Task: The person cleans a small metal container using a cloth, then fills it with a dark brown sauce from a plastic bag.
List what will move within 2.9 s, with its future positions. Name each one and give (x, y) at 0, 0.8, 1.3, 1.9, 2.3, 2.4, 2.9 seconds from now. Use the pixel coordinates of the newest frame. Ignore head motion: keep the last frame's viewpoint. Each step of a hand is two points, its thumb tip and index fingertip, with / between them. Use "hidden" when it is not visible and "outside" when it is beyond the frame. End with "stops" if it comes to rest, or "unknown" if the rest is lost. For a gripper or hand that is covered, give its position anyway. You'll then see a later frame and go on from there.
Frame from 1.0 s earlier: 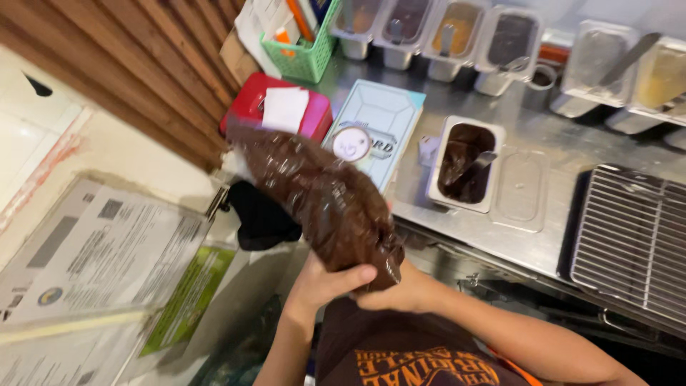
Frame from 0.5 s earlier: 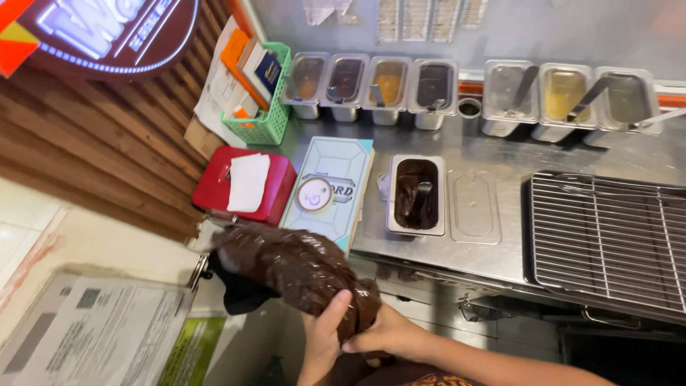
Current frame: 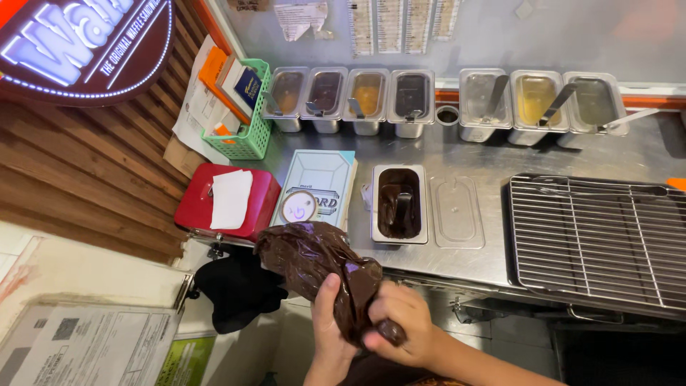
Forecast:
plastic bag of dark brown sauce: (327, 270) (314, 269) (328, 277) (344, 294) (333, 288) (334, 289) (291, 281)
left hand: (328, 278)/(347, 267) (370, 314)/(363, 281) (391, 356)/(379, 288) (365, 313)/(346, 284) (365, 314)/(358, 290) (371, 321)/(365, 297) (328, 300)/(323, 279)
right hand: (366, 341)/(377, 320) (365, 357)/(363, 236) (372, 351)/(347, 303) (362, 351)/(344, 329) (361, 372)/(365, 361) (365, 370)/(366, 364) (363, 355)/(356, 315)

